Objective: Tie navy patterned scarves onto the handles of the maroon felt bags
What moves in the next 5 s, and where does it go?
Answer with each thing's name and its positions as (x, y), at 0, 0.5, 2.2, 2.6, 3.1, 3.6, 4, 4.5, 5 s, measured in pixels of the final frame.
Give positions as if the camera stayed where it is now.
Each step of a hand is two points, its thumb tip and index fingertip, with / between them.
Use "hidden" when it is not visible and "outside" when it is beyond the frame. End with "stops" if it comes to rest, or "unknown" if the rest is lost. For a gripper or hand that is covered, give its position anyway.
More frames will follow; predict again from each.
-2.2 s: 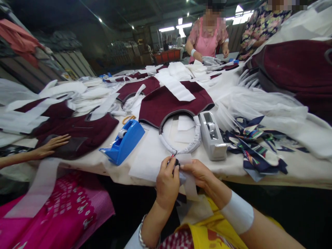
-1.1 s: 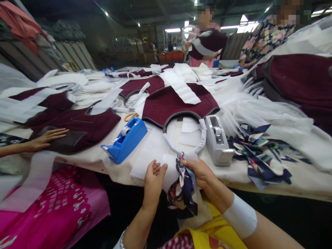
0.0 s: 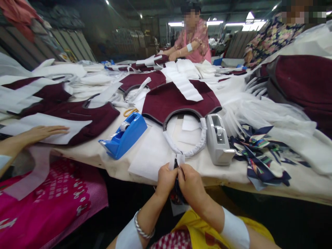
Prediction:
navy patterned scarf: (177, 190) (174, 191) (151, 214) (149, 227) (161, 220) (169, 220) (175, 210) (175, 213) (173, 216)
white foam wrapping sheet: (178, 194) (179, 165) (152, 228) (146, 240) (169, 208) (176, 200) (178, 192) (178, 193) (176, 195)
left hand: (180, 168)/(178, 171) (178, 163)/(179, 165) (149, 219)/(154, 204) outside/(132, 220) (185, 168)/(183, 173) (185, 167)/(182, 171) stops
right hand: (182, 171)/(178, 172) (179, 186)/(170, 179) (175, 158)/(177, 167) (176, 157)/(179, 166) (180, 159)/(180, 167) (187, 161)/(185, 169) (236, 144)/(233, 151) (233, 146)/(231, 152) (232, 162)/(231, 166)

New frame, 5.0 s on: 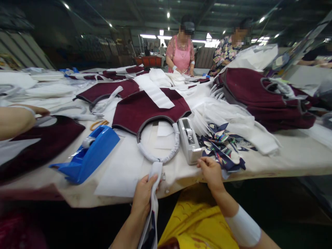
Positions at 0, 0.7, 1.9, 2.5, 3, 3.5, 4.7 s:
navy patterned scarf: (150, 232) (152, 235) hidden outside (144, 228) hidden hidden
white foam wrapping sheet: (153, 207) (149, 219) (143, 219) (151, 231) outside (147, 228) (150, 225)
left hand: (160, 175)/(160, 177) (159, 174)/(161, 175) (156, 170)/(160, 177) (156, 196)/(154, 185) (147, 245)/(149, 217) outside/(147, 247) (157, 226)/(158, 226)
right hand: (200, 160)/(201, 164) (157, 170)/(162, 174) (160, 171)/(160, 161) (158, 179)/(158, 184) (148, 209)/(148, 216) (149, 211)/(145, 223) (198, 145)/(199, 151)

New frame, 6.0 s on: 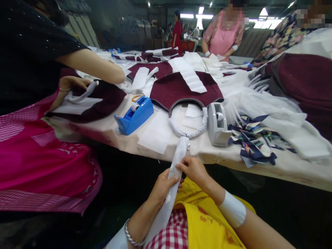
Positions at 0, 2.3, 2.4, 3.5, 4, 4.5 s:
white foam wrapping sheet: (171, 190) hidden (164, 190) (161, 190) (164, 189) (166, 186)
right hand: (178, 165)/(184, 170) (232, 143)/(232, 146) (226, 151)/(227, 153) (161, 222)/(160, 221) (161, 198)/(164, 207) (161, 196)/(170, 205)

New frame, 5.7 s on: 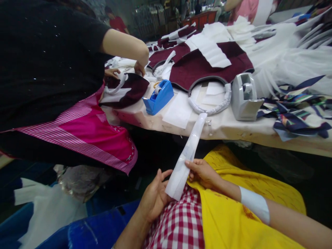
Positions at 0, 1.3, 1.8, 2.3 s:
left hand: (163, 173)/(172, 170) (182, 189)/(183, 181) (181, 186)/(183, 180) (181, 184)/(181, 177)
right hand: (185, 162)/(188, 170) (270, 96)/(268, 101) (257, 85)/(255, 91) (255, 118)/(256, 122)

